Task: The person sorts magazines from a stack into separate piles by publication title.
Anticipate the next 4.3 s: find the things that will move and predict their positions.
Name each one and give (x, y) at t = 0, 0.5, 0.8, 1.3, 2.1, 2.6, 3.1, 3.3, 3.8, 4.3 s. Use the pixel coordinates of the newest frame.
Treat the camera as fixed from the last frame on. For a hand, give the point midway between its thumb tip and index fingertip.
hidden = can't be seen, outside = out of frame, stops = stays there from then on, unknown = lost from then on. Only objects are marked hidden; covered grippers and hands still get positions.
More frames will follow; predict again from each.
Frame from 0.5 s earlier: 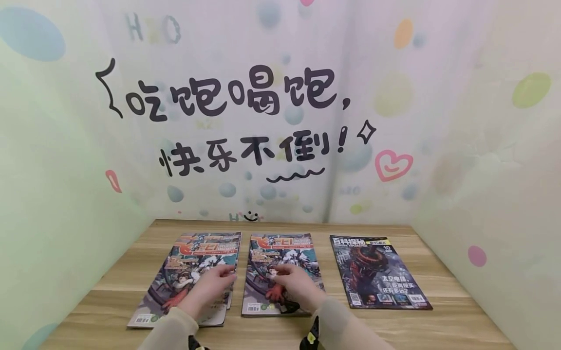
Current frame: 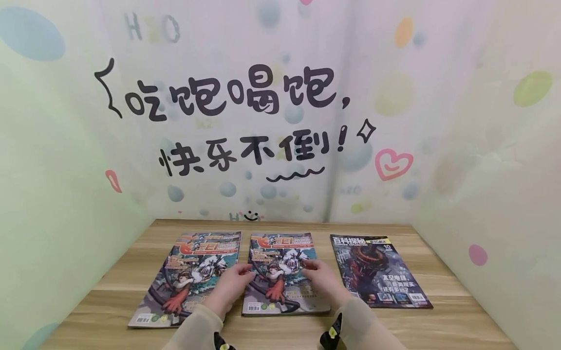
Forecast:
left hand: (252, 269) (253, 272) (251, 274) (247, 279) (248, 273) stops
right hand: (302, 266) (317, 271) (317, 274) (317, 278) (317, 276) stops

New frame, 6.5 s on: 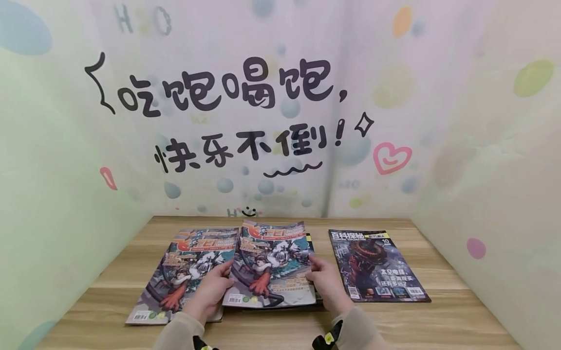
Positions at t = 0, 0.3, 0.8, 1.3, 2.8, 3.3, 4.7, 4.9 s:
colorful comic magazine with orange title: (272, 263) (258, 266) (226, 272) (193, 280) (183, 290) stops
left hand: (232, 269) (218, 272) (185, 280) (152, 289) (149, 285) (200, 272) (254, 271) (252, 272)
right hand: (307, 264) (293, 267) (262, 272) (232, 279) (220, 290) (248, 278) (312, 265) (312, 268)

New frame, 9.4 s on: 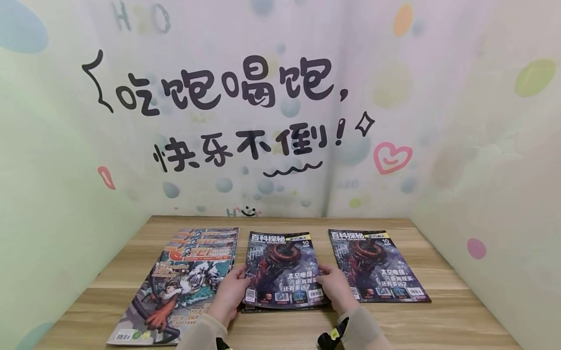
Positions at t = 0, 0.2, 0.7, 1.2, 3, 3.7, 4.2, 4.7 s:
dark science magazine: (283, 267) (283, 268) (283, 267) (287, 265) (380, 275) stops
left hand: (246, 270) (246, 271) (247, 271) (252, 269) (345, 278) (349, 289) (343, 284) (308, 272)
right hand: (317, 271) (318, 271) (318, 271) (324, 268) (415, 279) unknown

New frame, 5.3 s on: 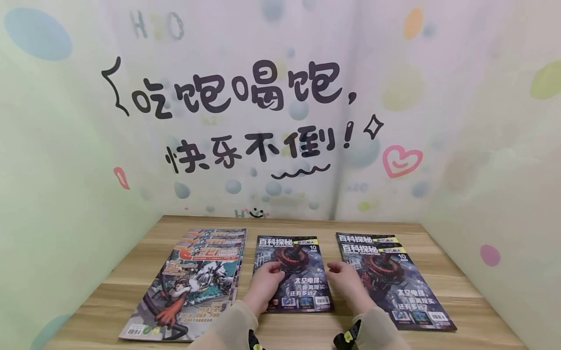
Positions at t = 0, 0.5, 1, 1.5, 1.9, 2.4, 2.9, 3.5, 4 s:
left hand: (281, 266) (263, 268) (257, 275) (255, 273) (256, 271) (259, 273) (258, 272) (254, 271) (254, 275)
right hand: (326, 269) (322, 271) (319, 277) (321, 278) (322, 278) (322, 274) stops

